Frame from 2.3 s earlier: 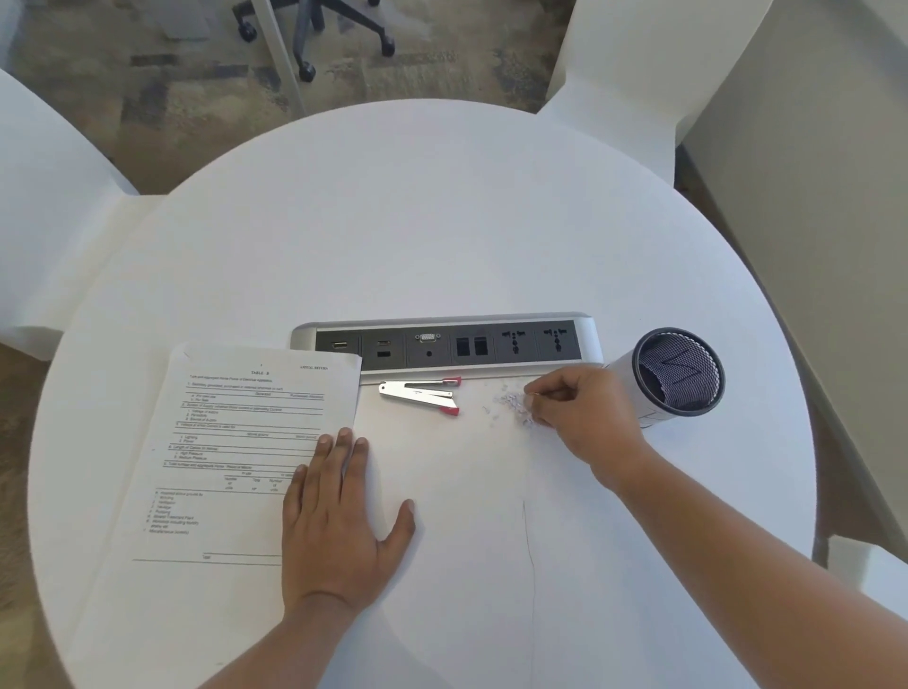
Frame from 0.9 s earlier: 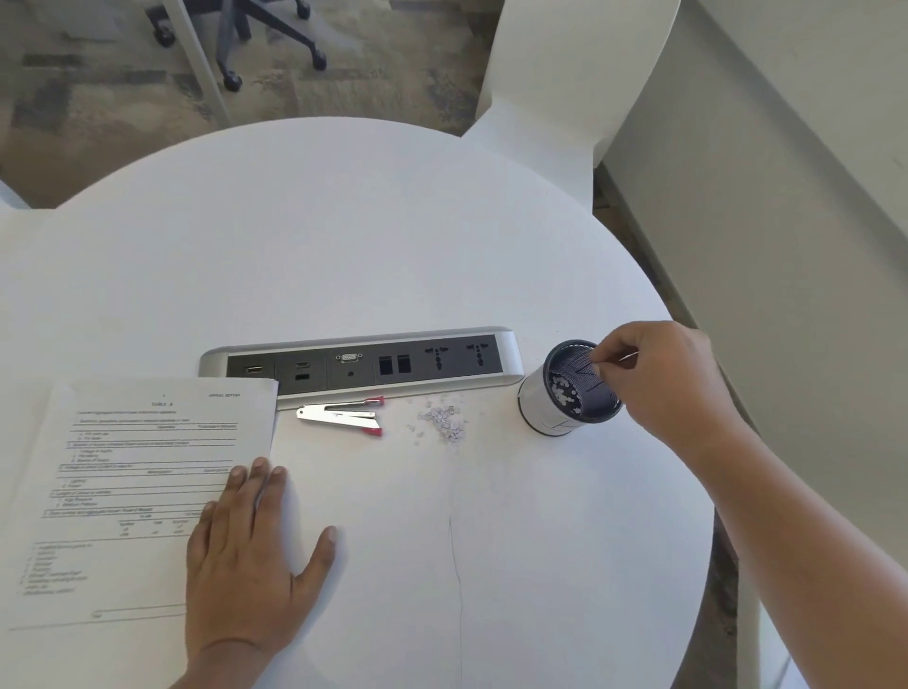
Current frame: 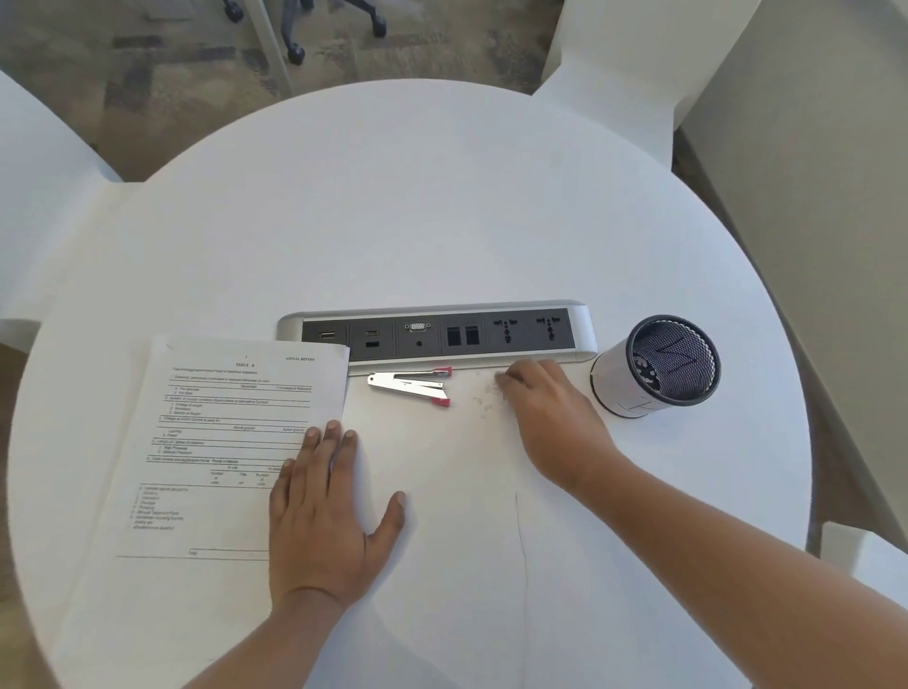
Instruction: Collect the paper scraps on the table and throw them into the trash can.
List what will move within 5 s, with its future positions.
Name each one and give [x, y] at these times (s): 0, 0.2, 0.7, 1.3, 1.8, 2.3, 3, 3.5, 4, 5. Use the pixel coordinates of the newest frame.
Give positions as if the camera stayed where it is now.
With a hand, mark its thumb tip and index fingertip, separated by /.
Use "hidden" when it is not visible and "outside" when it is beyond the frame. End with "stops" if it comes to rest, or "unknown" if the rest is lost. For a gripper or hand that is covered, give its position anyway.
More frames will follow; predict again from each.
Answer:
small white paper scraps: [490, 393] [492, 395] [511, 407] [506, 413] [501, 419] [511, 420] stops
right hand: [540, 412]/[511, 389] [532, 399]/[506, 381] [527, 402]/[518, 390] [518, 413]/[507, 414] [515, 398]/[500, 397] [627, 350]/[627, 341] [716, 346]/[681, 333] [712, 331]/[669, 335] [560, 412]/[540, 406] [542, 427]/[551, 394]

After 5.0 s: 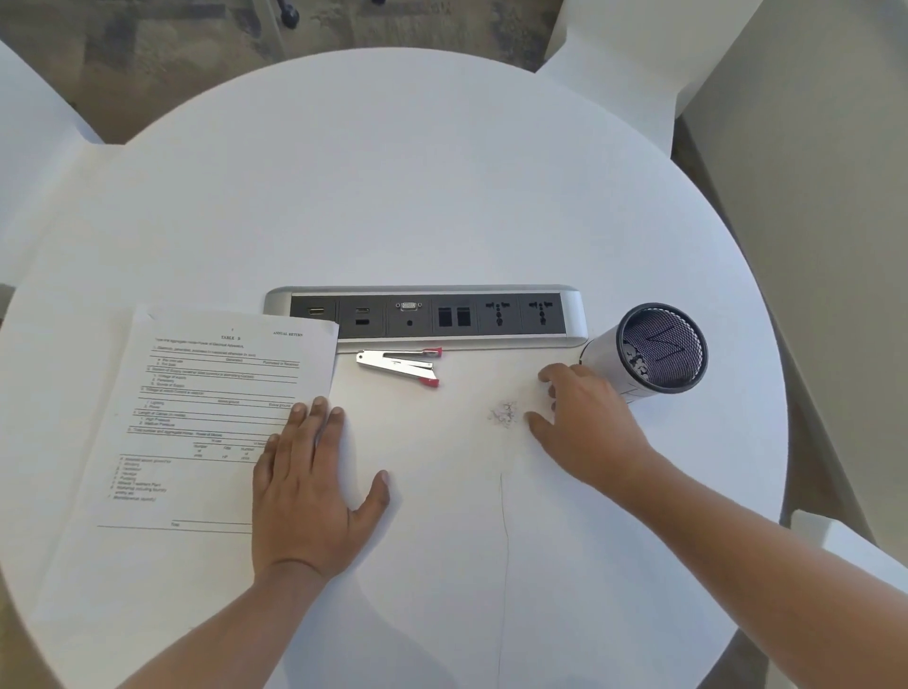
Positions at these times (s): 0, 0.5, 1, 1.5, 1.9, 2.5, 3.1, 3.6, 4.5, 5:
small white paper scraps: [502, 413] [488, 413] [499, 427] [504, 440] stops
right hand: [531, 410]/[541, 378] [511, 415]/[499, 415] [515, 415]/[510, 415] [673, 328]/[678, 325] [696, 338]/[666, 336] [687, 324]/[665, 318] [551, 404]/[529, 405] [479, 453]/[477, 439] [540, 429]/[507, 423] [511, 447]/[515, 427]

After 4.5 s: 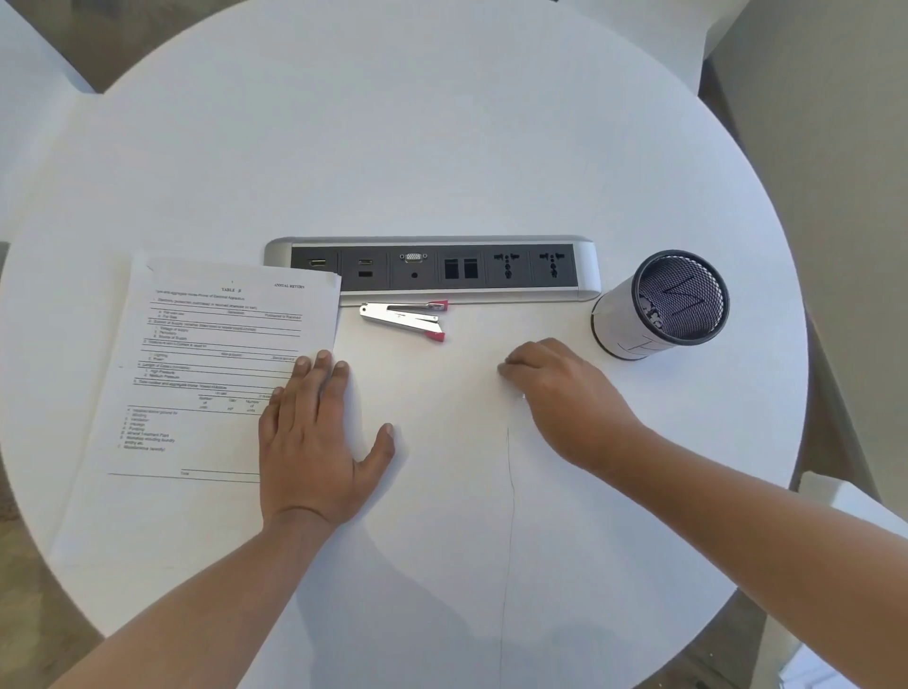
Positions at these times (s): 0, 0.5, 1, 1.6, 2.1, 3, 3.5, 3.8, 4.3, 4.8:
right hand: [548, 383]/[514, 378] [518, 401]/[523, 382] [534, 404]/[516, 403] [642, 316]/[643, 298] [721, 279]/[690, 275] [561, 364]/[543, 329] [552, 401]/[537, 353] [559, 403]/[530, 362] [551, 433]/[512, 400] [528, 400]/[526, 392]

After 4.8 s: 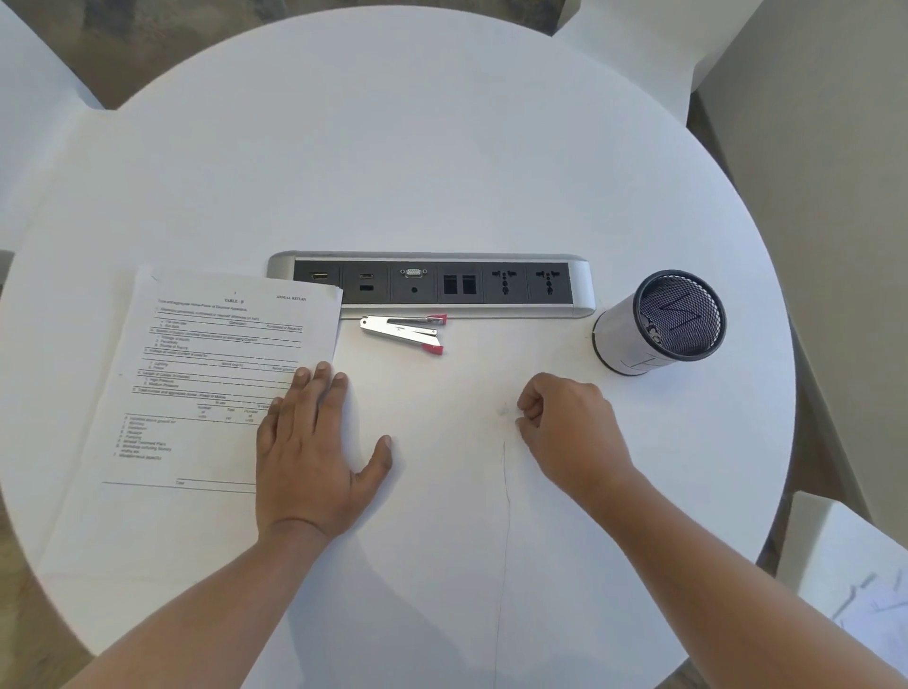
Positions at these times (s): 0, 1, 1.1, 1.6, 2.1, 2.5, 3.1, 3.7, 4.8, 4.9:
small white paper scraps: [506, 412] hidden hidden [680, 305] [499, 403] stops
right hand: [524, 414]/[522, 406] [518, 419]/[503, 425] [509, 417]/[498, 417] [673, 305]/[686, 299] [711, 301]/[688, 290] [569, 365]/[551, 366] [521, 405]/[510, 414] [527, 388]/[525, 396] [525, 402]/[535, 415] [530, 404]/[533, 417]

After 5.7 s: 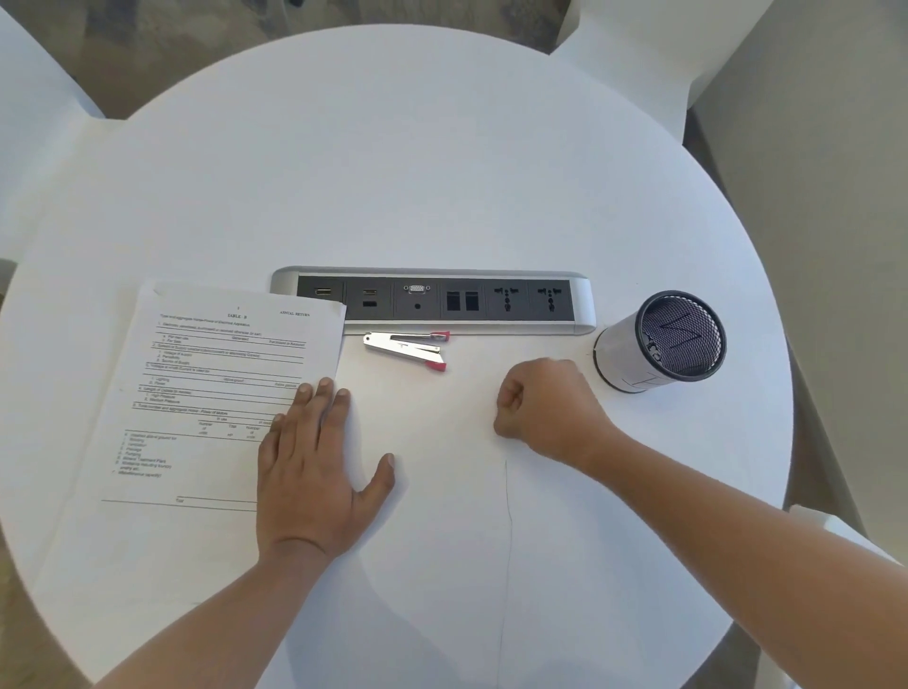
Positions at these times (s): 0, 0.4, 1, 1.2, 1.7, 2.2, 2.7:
right hand: [512, 412]/[508, 413] [660, 339]/[659, 338] [542, 378]/[525, 380] [531, 413]/[520, 419] [525, 408]/[522, 418] [542, 391]/[549, 401] [706, 326]/[696, 335]

